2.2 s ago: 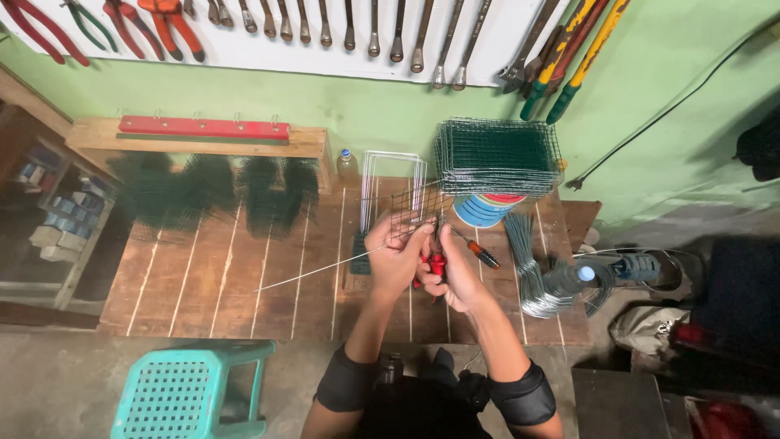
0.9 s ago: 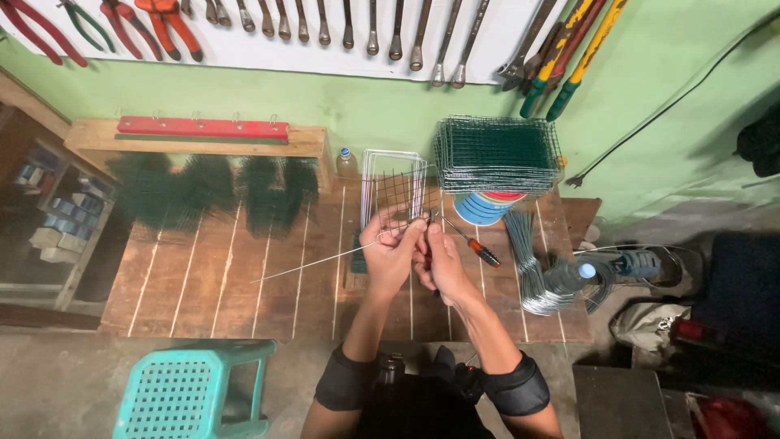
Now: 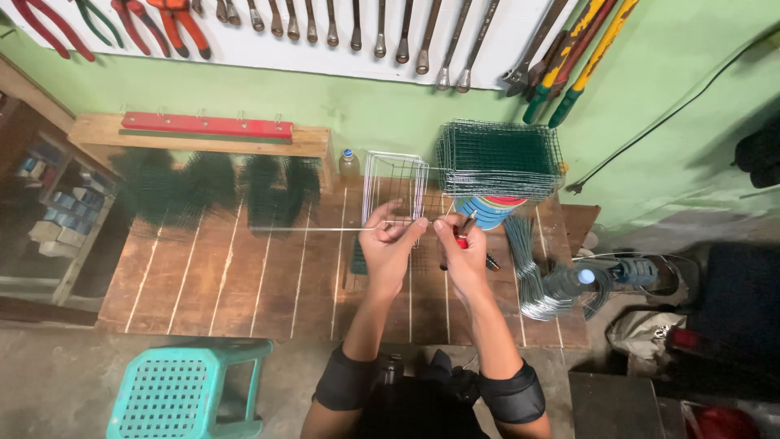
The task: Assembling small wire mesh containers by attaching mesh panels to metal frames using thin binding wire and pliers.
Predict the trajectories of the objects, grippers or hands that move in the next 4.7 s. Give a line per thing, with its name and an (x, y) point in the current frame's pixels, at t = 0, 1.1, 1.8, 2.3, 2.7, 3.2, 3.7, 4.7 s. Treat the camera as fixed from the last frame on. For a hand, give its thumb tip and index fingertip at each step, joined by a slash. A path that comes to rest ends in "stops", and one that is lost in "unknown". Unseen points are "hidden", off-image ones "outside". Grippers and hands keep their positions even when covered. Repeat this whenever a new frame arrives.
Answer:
bent wire frame with green mesh panel: (417, 198) (436, 195) (433, 196) (433, 196) (439, 197) (438, 195) (437, 197) (442, 201)
left hand: (420, 224)/(402, 201) (404, 216)/(402, 203) (415, 221)/(405, 208) (413, 221)/(406, 209) (420, 224)/(409, 207) (418, 223)/(406, 208) (422, 225)/(401, 204) (428, 228)/(408, 209)
right hand: (438, 226)/(440, 224) (442, 220)/(444, 222) (439, 220)/(440, 220) (440, 220)/(441, 224) (440, 222)/(438, 229) (438, 226)/(437, 225) (435, 224)/(435, 222) (442, 223)/(459, 228)

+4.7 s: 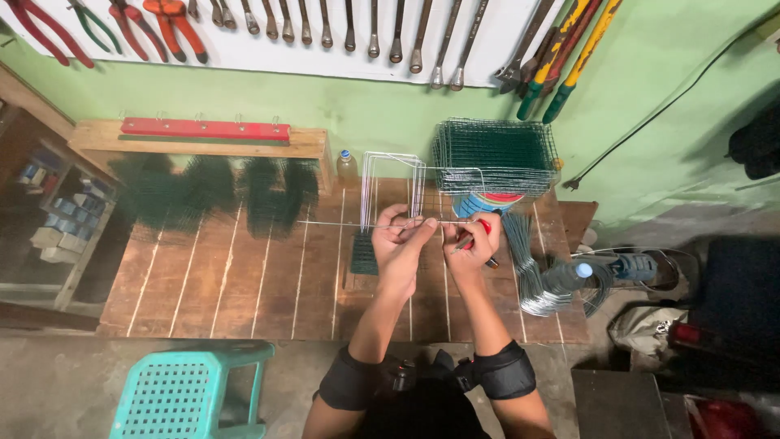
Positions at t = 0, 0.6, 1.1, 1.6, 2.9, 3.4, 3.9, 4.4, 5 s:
red-handled pliers: (473, 235) (461, 243) (459, 236) (461, 235) (438, 242) (437, 240) (440, 239) (451, 228) (455, 223)
bent wire frame with green mesh panel: (444, 198) (438, 197) (436, 200) (438, 198) (408, 192) (408, 195) (412, 193) (431, 196) (435, 200)
left hand: (430, 225)/(410, 206) (423, 223)/(400, 204) (425, 226)/(404, 205) (424, 225)/(403, 209) (412, 220)/(393, 219) (413, 222)/(397, 222) (415, 223)/(396, 225) (421, 227)/(402, 227) (421, 227)/(404, 226)
right hand: (444, 220)/(461, 224) (443, 228)/(440, 226) (439, 225)/(436, 220) (438, 221)/(440, 219) (436, 230)/(429, 233) (427, 225)/(423, 232) (428, 226)/(430, 230) (433, 225)/(439, 221) (434, 222)/(446, 219)

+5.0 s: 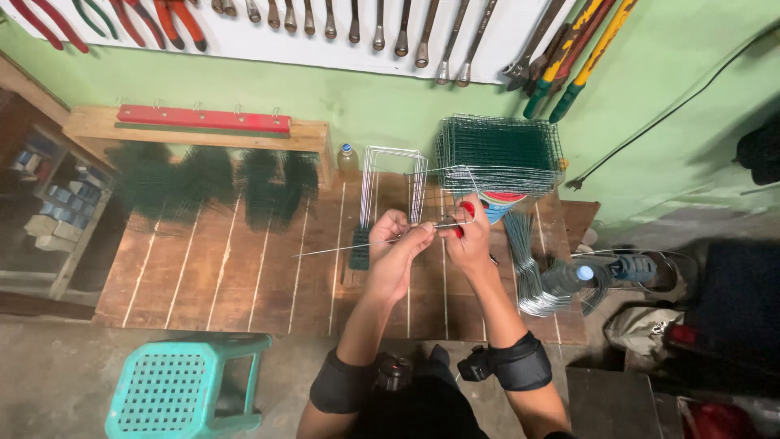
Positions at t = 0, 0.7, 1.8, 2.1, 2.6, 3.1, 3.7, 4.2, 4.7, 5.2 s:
red-handled pliers: (458, 223) (456, 226) (435, 259) (437, 260) (433, 258) (431, 255) (432, 252) stops
bent wire frame with green mesh panel: (439, 200) (436, 191) (426, 211) (427, 209) (424, 207) (424, 196) (424, 190) stops
right hand: (437, 223)/(449, 219) (437, 226)/(446, 219) (445, 225)/(429, 257) (444, 222)/(432, 257) (443, 223)/(431, 256) (438, 223)/(427, 256) (442, 226)/(429, 252) (439, 225)/(428, 253) (439, 225)/(434, 256) (425, 240)/(427, 248)

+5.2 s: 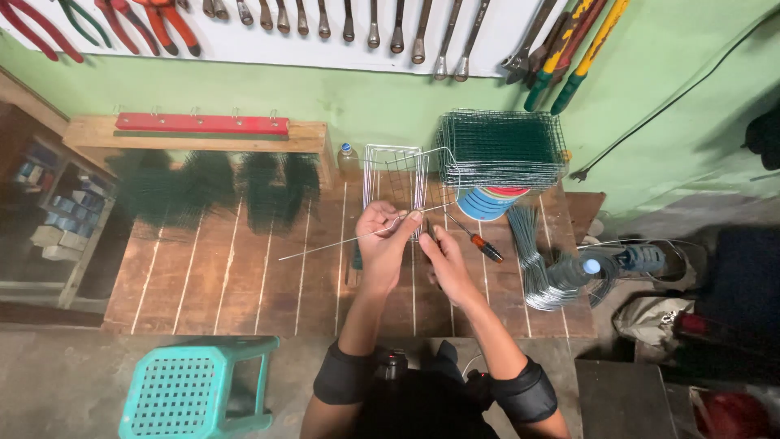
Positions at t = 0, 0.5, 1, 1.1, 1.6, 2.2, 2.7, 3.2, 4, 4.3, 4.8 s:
red-handled pliers: (435, 246) (482, 211) (470, 211) (464, 211) (469, 210) (482, 213) (484, 220) (483, 225) (489, 233) stops
bent wire frame with green mesh panel: (419, 184) (431, 193) (426, 191) (426, 193) (407, 183) (421, 182) (426, 187) (428, 193) (439, 194) stops
left hand: (415, 217)/(398, 211) (416, 223)/(398, 210) (408, 216)/(367, 191) (408, 216)/(379, 188) (409, 207)/(394, 184) (440, 216)/(424, 184) (441, 219)/(430, 201) (439, 225)/(431, 216) (455, 222)/(445, 214) stops
right hand: (425, 236)/(427, 244) (466, 198)/(460, 190) (447, 198)/(445, 194) (445, 211)/(438, 197) (446, 221)/(439, 204) (471, 232)/(460, 210) (470, 235)/(461, 217) (466, 240)/(460, 223) (466, 224)/(476, 215) (469, 223)/(473, 222) (468, 220)/(474, 222)

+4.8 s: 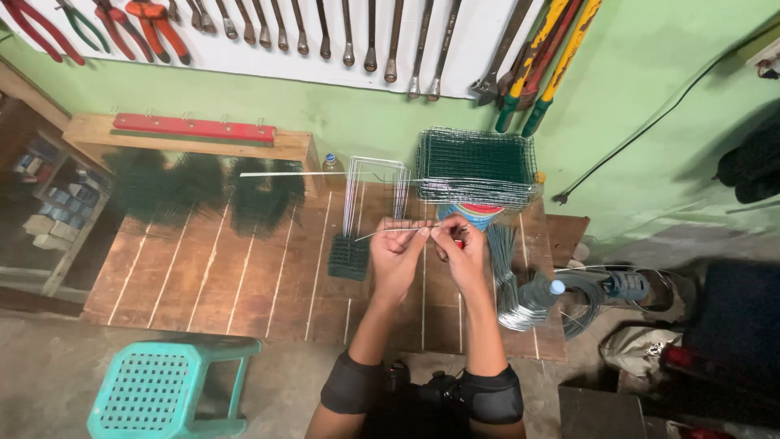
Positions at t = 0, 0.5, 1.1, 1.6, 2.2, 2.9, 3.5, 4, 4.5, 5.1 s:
red-handled pliers: (457, 241) (436, 244) (437, 243) (436, 243) (461, 220) (458, 222) (452, 234) (457, 233) stops
bent wire frame with green mesh panel: (405, 202) (386, 202) (387, 203) (384, 213) (413, 204) (415, 205) (402, 209) (404, 205) (423, 200) (424, 206)
left hand: (425, 231)/(414, 225) (415, 225)/(395, 210) (419, 224)/(404, 215) (413, 223)/(397, 213) (426, 228)/(412, 205) (429, 231)/(420, 218) (425, 230)/(412, 218) (430, 227)/(412, 214) (437, 230)/(423, 212) (436, 237)/(424, 218)
right hand: (436, 231)/(442, 233) (432, 235)/(431, 226) (429, 229)/(417, 239) (425, 226)/(420, 240) (431, 232)/(450, 210) (440, 228)/(452, 223) (436, 227)/(447, 231) (445, 228)/(451, 224) (450, 239)/(443, 231) (442, 244)/(452, 228)

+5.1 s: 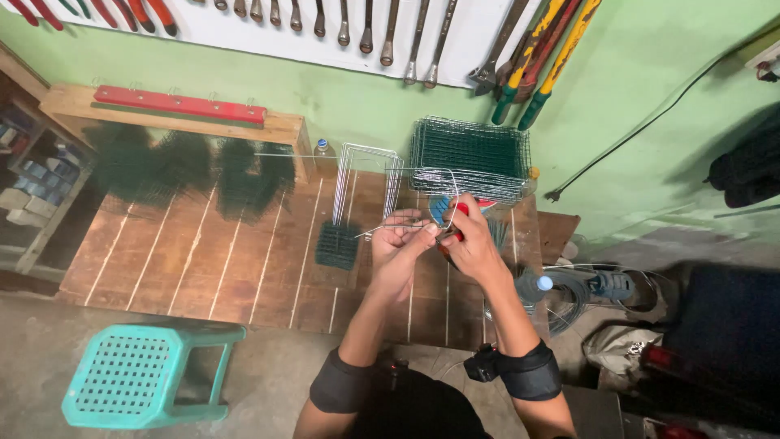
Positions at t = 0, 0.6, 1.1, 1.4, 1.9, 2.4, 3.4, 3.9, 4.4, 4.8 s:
red-handled pliers: (453, 226) (460, 226) (459, 228) (459, 226) (452, 231) (449, 233) (441, 236) (457, 228) (475, 214) (476, 220)
bent wire frame with green mesh panel: (419, 198) (422, 205) (423, 205) (420, 205) (411, 208) (404, 212) (396, 207) (410, 186) (430, 192) (427, 188)
left hand: (431, 229)/(419, 210) (435, 234)/(424, 222) (438, 234)/(436, 224) (437, 232)/(436, 221) (437, 231)/(435, 223) (433, 230)/(433, 221) (424, 217)/(419, 211) (423, 210)/(417, 203) (439, 222)/(429, 205) (418, 212)/(383, 188)
right hand: (436, 237)/(446, 220) (442, 227)/(454, 221) (443, 227)/(451, 220) (441, 225)/(448, 221) (446, 225)/(449, 230) (442, 224)/(442, 229) (436, 219)/(430, 235) (451, 211)/(445, 216) (457, 198)/(451, 192) (462, 198)/(459, 196)

